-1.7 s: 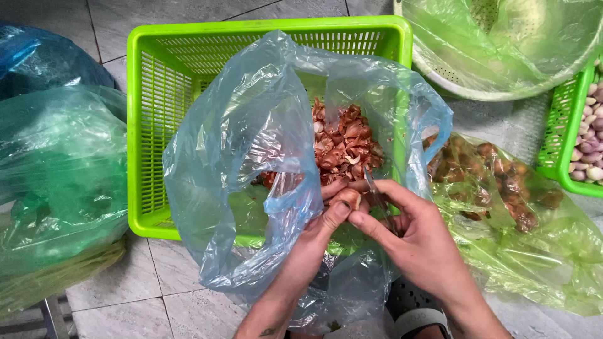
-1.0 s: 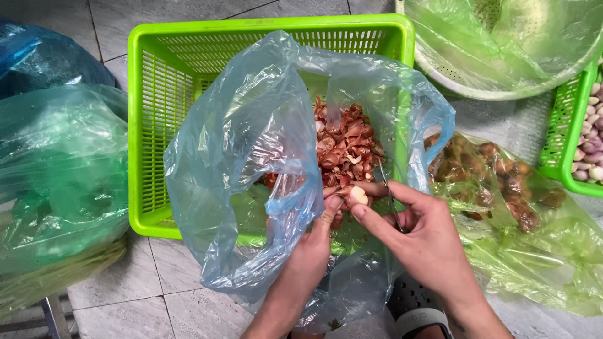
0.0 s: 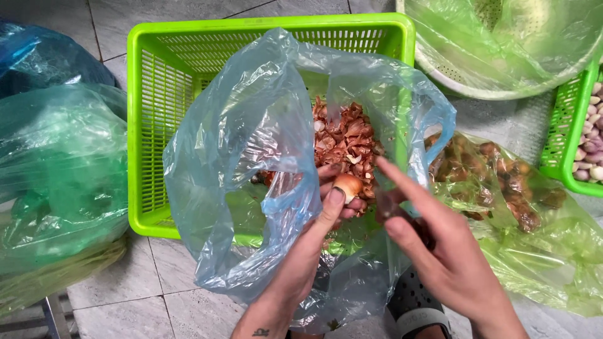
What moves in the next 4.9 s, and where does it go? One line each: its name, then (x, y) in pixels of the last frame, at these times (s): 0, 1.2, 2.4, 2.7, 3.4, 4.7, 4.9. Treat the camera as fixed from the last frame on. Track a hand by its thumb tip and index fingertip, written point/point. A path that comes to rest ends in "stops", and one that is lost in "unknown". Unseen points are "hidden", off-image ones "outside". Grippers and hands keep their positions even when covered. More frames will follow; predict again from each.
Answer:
small knife with wooden handle: (400, 215) (388, 235) (386, 233) (382, 233) (365, 219) (367, 212) (371, 214)
shallot: (347, 187) (345, 206) (348, 207) (345, 205) (340, 195) (344, 190) (344, 191)
left hand: (339, 192)/(338, 168) (333, 188)/(356, 204) (335, 189)/(349, 190) (329, 193)/(340, 187) (326, 196)/(339, 180) (344, 204)/(344, 174) (345, 207)/(345, 172)
right hand: (390, 224)/(384, 164) (376, 249)/(357, 198) (375, 247)/(360, 211) (371, 242)/(358, 206) (372, 225)/(353, 191) (370, 226)/(367, 161) (373, 225)/(359, 175)

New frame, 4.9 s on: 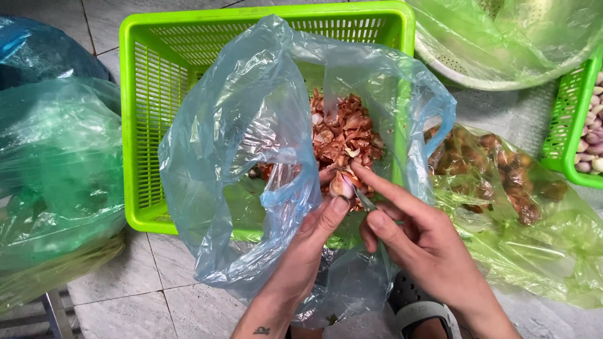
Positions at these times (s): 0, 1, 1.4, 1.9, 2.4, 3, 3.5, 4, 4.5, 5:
small knife with wooden handle: (369, 207) (371, 202) (373, 201) (373, 205) (381, 196) (383, 197) (398, 198) (406, 193) (388, 192) (369, 210)
shallot: (342, 185) (344, 182) (345, 184) (345, 183) (348, 184) (343, 183) (348, 186) (350, 195) (341, 189) (349, 190)
left hand: (343, 201)/(343, 165) (338, 198)/(341, 167) (344, 198)/(341, 171) (341, 200)/(337, 172) (343, 199)/(338, 173) (342, 201)/(339, 167) (341, 195)/(345, 172) (334, 202)/(352, 184) (334, 194)/(354, 188) (341, 195)/(345, 172)
right hand: (372, 219)/(357, 167) (376, 220)/(371, 159) (373, 214)/(358, 169) (372, 222)/(361, 165) (388, 204)/(368, 166) (388, 207)/(369, 168) (401, 193)/(384, 154) (410, 187)/(393, 149) (394, 199)/(380, 150) (373, 221)/(362, 171)

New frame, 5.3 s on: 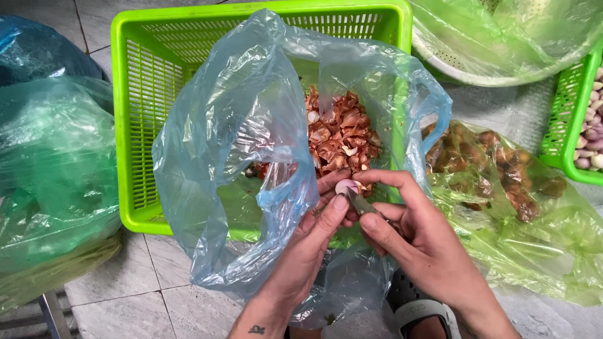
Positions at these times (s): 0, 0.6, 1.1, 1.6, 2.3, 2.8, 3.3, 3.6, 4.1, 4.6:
small knife with wooden handle: (365, 208) (372, 207) (371, 204) (366, 206) (377, 192) (375, 189) (476, 207) outside (572, 231) outside
shallot: (347, 190) (345, 195) (339, 187) (342, 191) (321, 178) (325, 177) (443, 180) hidden hidden hidden
yellow-green plastic bag of unpeeled shallots: (507, 206) (507, 206) (507, 206) (507, 206) (507, 206) (507, 206) (507, 206) (507, 206) (489, 196) (478, 196)
left hand: (342, 200)/(346, 174) (338, 203)/(345, 175) (334, 200)/(336, 170) (336, 200)/(341, 172) (318, 191)/(336, 185) (323, 192)/(340, 186) (388, 236)/(381, 198) (466, 331)/(478, 310) (421, 190)/(448, 140) (397, 198)/(419, 177)
right hand: (365, 219)/(355, 180) (374, 221)/(359, 188) (373, 216)/(369, 169) (370, 223)/(355, 183) (377, 202)/(380, 162) (374, 206)/(369, 155) (461, 187)/(441, 172) outside (548, 227)/(576, 200) outside

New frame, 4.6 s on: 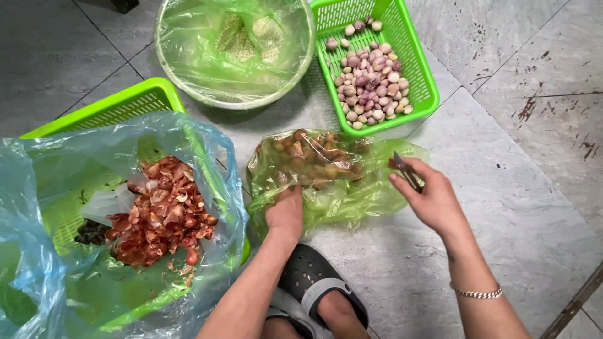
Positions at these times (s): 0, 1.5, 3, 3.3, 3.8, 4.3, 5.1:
small knife with wooden handle: (409, 174) (189, 204) (168, 232) (155, 246) (165, 243) (170, 243) (153, 246)
shallot: hidden (153, 199) (144, 230) (143, 230) (139, 233) stops
shallot: hidden (137, 215) (128, 252) (126, 253) (120, 257) stops
left hand: (289, 211)/(298, 185) (124, 202)/(139, 193) (143, 243)/(141, 217) (137, 243)/(140, 220) (128, 245)/(140, 218) (120, 245)/(136, 218) (125, 248)/(134, 223)
right hand: (389, 178)/(388, 160) (162, 201)/(157, 201) (168, 233)/(158, 202) (157, 255)/(144, 211) (167, 254)/(151, 215) (171, 255)/(155, 215) (152, 255)/(137, 224)

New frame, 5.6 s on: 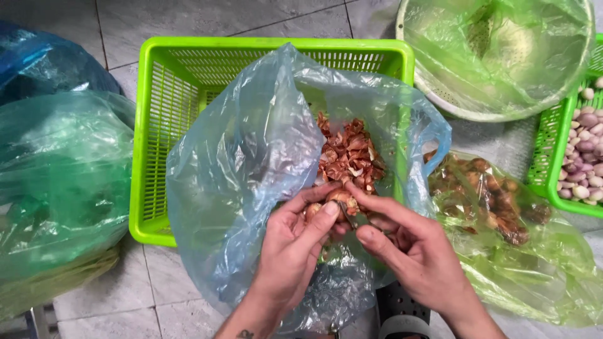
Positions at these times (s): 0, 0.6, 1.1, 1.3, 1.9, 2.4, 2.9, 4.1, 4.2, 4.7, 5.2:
small knife with wooden handle: (359, 222) (358, 210) (364, 201) (371, 208) (386, 225) (388, 224) (385, 207) (375, 224) (374, 223) (374, 222) (369, 218)
shallot: (341, 202) (344, 198) (347, 196) (350, 200) (339, 197) (334, 197) (351, 205) (338, 190) (339, 191) (342, 196) (343, 201)
shallot: (314, 213) (319, 211) (323, 209) (326, 212) (317, 207) (308, 207) (312, 214) hidden hidden (314, 213) (317, 216)
left hand: (334, 213)/(336, 189) (343, 212)/(335, 192) (351, 207)/(340, 187) (346, 211)/(344, 189) (332, 209)/(335, 181) (331, 208)/(330, 181) (344, 207)/(341, 195) (327, 189)/(339, 179) (330, 192)/(339, 180) (335, 198)/(346, 184) (344, 203)/(351, 187)
right hand: (359, 236)/(349, 191) (362, 225)/(350, 178) (370, 213)/(355, 174) (378, 221)/(361, 183) (381, 202)/(364, 201) (382, 202)/(374, 164) (344, 221)/(345, 196) (370, 229)/(359, 180) (368, 231)/(356, 185) (369, 229)/(354, 188) (372, 226)/(355, 194)

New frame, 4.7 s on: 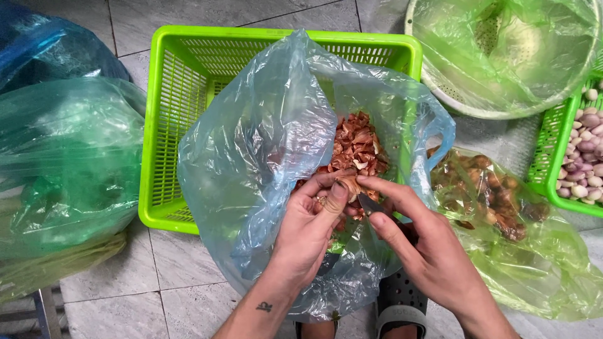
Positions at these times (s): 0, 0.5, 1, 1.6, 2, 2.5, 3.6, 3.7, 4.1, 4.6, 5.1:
small knife with wooden handle: (379, 212) (374, 208) (382, 196) (401, 197) (393, 202) (408, 209) (386, 203) (380, 205) (375, 207) (382, 217) (382, 214)
shallot: (348, 187) (348, 192) (358, 195) (350, 187) (360, 194) (371, 194) (360, 180) (357, 178) (356, 177) (353, 180) (358, 180)
left hand: (342, 188)/(352, 176) (350, 194)/(356, 179) (351, 197)/(362, 184) (339, 192)/(339, 175) (348, 201)/(347, 193) (345, 189)/(341, 182) (352, 193)/(362, 183) (348, 189)/(356, 177) (349, 187)/(357, 171) (340, 182)/(352, 173) (350, 191)/(356, 171)
right hand: (374, 219)/(360, 180) (376, 216)/(360, 185) (388, 200)/(367, 179) (402, 187)/(386, 162) (362, 207)/(357, 185) (385, 198)/(366, 190) (392, 215)/(378, 168) (386, 215)/(375, 167) (380, 218)/(367, 169) (374, 225)/(371, 166) (378, 223)/(369, 175)

